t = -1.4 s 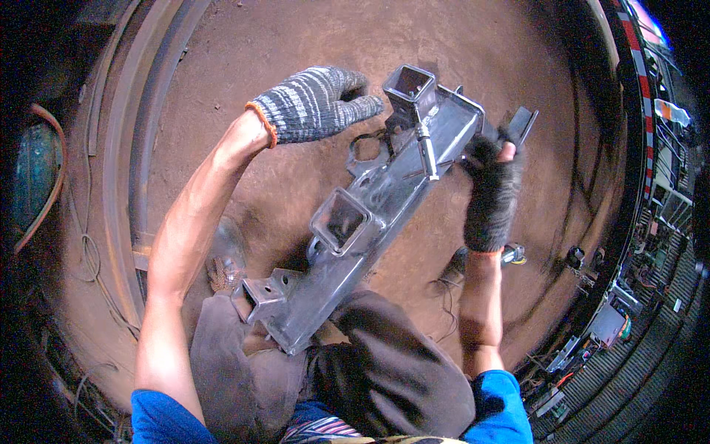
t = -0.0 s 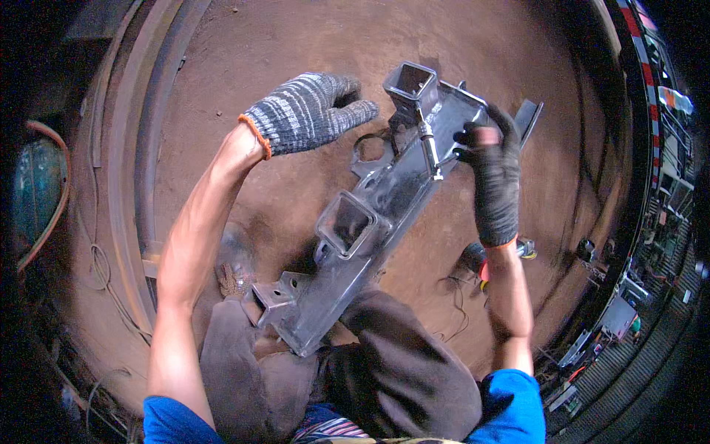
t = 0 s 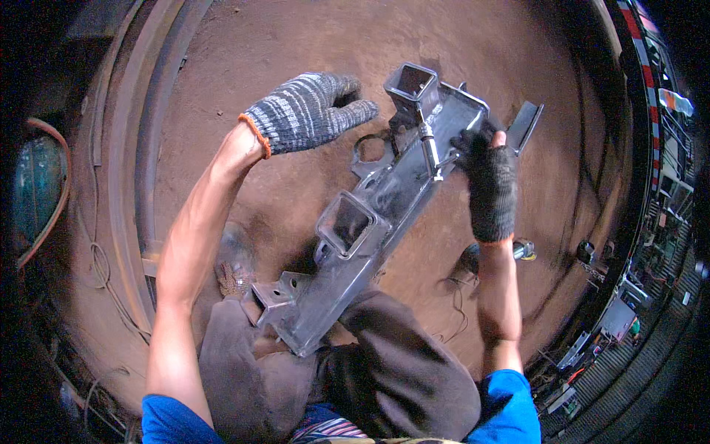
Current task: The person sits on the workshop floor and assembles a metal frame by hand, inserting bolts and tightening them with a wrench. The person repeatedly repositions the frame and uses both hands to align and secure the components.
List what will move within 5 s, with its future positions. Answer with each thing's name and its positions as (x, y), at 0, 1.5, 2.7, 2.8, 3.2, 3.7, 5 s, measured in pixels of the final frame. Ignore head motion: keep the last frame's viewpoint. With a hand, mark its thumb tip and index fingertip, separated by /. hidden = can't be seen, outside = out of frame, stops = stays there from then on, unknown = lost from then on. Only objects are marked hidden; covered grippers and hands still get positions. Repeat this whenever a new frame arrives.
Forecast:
silver T-handle tap wrench: (429, 147) hidden (420, 141) (428, 152) (406, 130) (424, 142) (433, 154)
left hand: (363, 108)/(345, 99) (276, 102)/(296, 94) (347, 111)/(329, 97) (352, 114)/(330, 104) (366, 129)/(345, 120) (364, 123)/(343, 114) (367, 117)/(346, 108)
right hand: (477, 127)/(470, 113) (382, 140)/(381, 136) (446, 124)/(421, 117) (469, 103)/(415, 112) (405, 130)/(417, 135) (427, 161)/(423, 170) (473, 137)/(449, 131)

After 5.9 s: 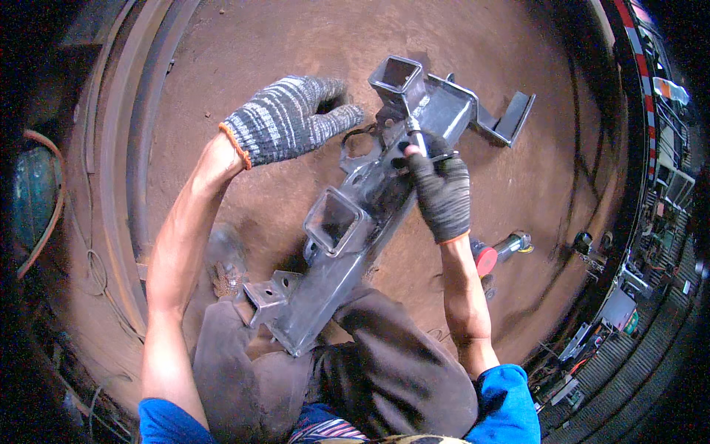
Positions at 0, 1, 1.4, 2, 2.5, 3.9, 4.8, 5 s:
silver T-handle tap wrench: (418, 139) (415, 143) (402, 147) (412, 147) (410, 145) (422, 149) stops
left hand: (352, 113)/(331, 106) (364, 128)/(354, 121) (383, 134)/(398, 128) (407, 125)/(413, 137) (404, 128)/(405, 139) (418, 129)/(413, 144) (428, 122)/(421, 147) (428, 125)/(421, 145)
right hand: (414, 150)/(407, 141) (402, 176)/(430, 157) (397, 158)/(401, 166) (429, 143)/(396, 154) (405, 178)/(406, 179) (435, 167)/(407, 178) (429, 160)/(431, 174) (437, 151)/(410, 176)

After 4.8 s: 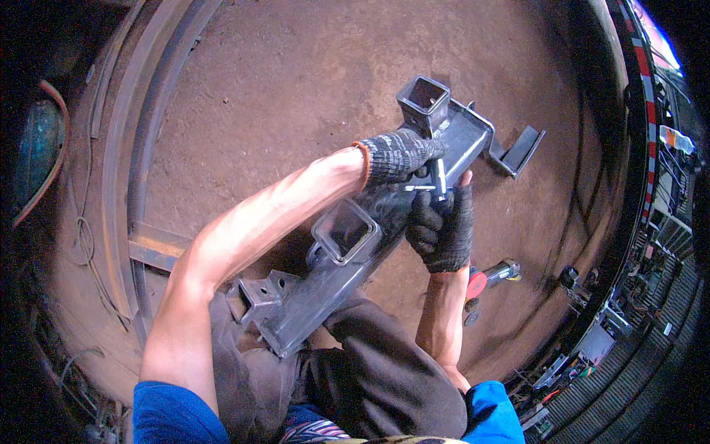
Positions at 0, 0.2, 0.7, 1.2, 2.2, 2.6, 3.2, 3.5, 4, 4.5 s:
silver T-handle tap wrench: (438, 172) (436, 174) (443, 174) (438, 176) (441, 173) (444, 171) (433, 174) (435, 170) (441, 188) (450, 193)
left hand: (448, 146)/(436, 169) (447, 149)/(436, 167) (452, 149)/(437, 169) (443, 150)/(433, 175) (444, 153)/(437, 169) (443, 152)/(441, 170) (435, 151)/(433, 164) (438, 158)/(436, 169) (446, 165)/(443, 179) (452, 198)/(455, 193)
right hand: (441, 182)/(443, 196) (453, 176)/(425, 196) (448, 184)/(437, 200) (417, 183)/(421, 187) (424, 183)/(433, 189) (460, 170)/(446, 180) (442, 195)/(411, 215) (442, 174)/(418, 184) (452, 202)/(429, 222) (433, 208)/(414, 207)

